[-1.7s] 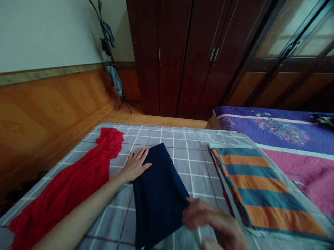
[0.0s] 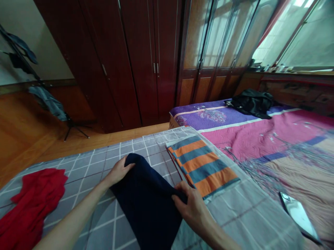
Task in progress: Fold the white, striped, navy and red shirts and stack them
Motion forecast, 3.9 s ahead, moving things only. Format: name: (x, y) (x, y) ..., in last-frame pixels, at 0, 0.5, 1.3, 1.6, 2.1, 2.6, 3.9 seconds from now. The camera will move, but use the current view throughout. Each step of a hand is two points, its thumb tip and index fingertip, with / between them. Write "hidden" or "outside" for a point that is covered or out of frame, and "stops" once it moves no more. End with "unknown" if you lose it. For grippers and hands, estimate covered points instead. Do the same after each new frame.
navy shirt: (148, 203) (198, 170) (203, 166) (203, 165) (201, 156) (202, 165) (202, 166)
left hand: (136, 163)/(134, 158) (181, 134)/(178, 129) (181, 138)/(179, 134) (178, 142)/(174, 137) (177, 141)/(175, 140) (178, 147)/(181, 140) (223, 196)/(212, 169)
right hand: (176, 197)/(174, 194) (227, 174)/(226, 175) (231, 172)/(230, 166) (226, 178)/(237, 169) (226, 178)/(228, 170) (215, 189)/(213, 179) (186, 147)/(187, 137)

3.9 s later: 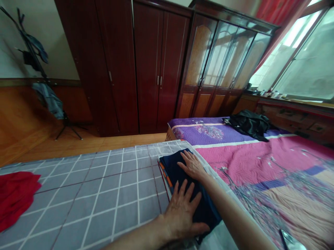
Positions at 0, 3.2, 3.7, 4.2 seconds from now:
red shirt with cartoon eyes: (16, 196) outside outside outside
left hand: (213, 232)/(204, 194) outside unknown
right hand: (179, 163)/(181, 153) (137, 201)/(141, 189) unknown

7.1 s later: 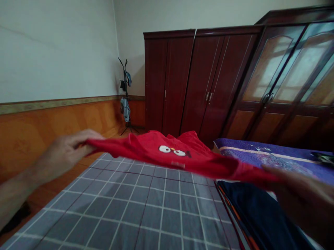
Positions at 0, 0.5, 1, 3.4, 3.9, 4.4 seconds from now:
red shirt with cartoon eyes: (175, 153) (167, 208) (166, 220) (168, 189) (168, 184) (168, 191)
left hand: (100, 146)/(105, 144) outside (128, 191)/(133, 192) (139, 152)/(140, 154) (141, 151)/(139, 151) (139, 162)/(138, 163)

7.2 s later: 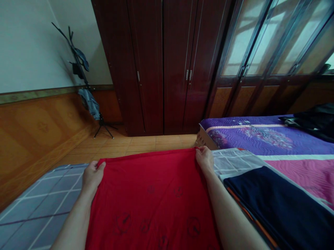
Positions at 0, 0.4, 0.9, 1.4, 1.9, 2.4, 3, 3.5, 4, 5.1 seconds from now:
red shirt with cartoon eyes: (152, 208) (157, 209) (162, 207) (163, 215) (163, 215) (163, 215) (163, 215) (163, 215) (163, 215) (171, 228)
left hand: (105, 162)/(106, 164) (108, 166)/(108, 164) (116, 161)/(116, 152) (130, 167)/(124, 159) (150, 173)/(151, 160) (140, 171)/(137, 161) (123, 232)/(123, 202) (109, 230)/(107, 207) (108, 227)/(102, 205) (82, 223)/(81, 224)
right hand: (197, 149)/(197, 150) (195, 151)/(196, 152) (189, 149)/(190, 145) (178, 154)/(184, 148) (158, 167)/(157, 157) (156, 169)/(159, 158) (163, 164)/(166, 155) (115, 224)/(122, 192) (182, 183)/(184, 168) outside

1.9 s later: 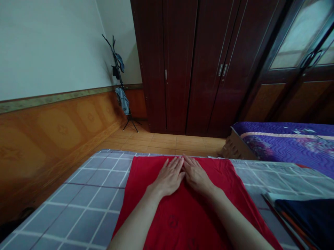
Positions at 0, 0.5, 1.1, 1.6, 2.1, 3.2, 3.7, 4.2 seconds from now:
red shirt with cartoon eyes: (183, 212) (183, 212) (183, 212) (183, 212) (183, 212) (193, 240) outside outside
left hand: (179, 171)/(179, 159) (169, 167)/(165, 157) (155, 220)/(154, 192) (142, 214)/(140, 193) (141, 211)/(136, 189) (121, 200)/(120, 201) (123, 199)/(121, 199) (123, 203)/(120, 208)
right hand: (187, 167)/(185, 157) (184, 168)/(187, 158) (191, 165)/(195, 156) (148, 211)/(153, 183) (215, 190)/(217, 174) outside/(122, 239) (217, 234)/(216, 206) unknown

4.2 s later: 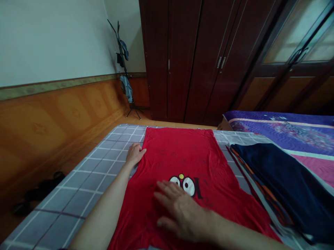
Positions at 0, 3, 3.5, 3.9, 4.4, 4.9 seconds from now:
red shirt with cartoon eyes: (182, 178) (182, 178) (182, 178) (187, 173) stops
left hand: (144, 149)/(142, 152) (150, 157)/(148, 147) (124, 197)/(121, 201) (121, 199)/(117, 198) (131, 201)/(128, 201) (133, 200)/(132, 193)
right hand: (159, 220)/(154, 193) outside outside outside outside outside

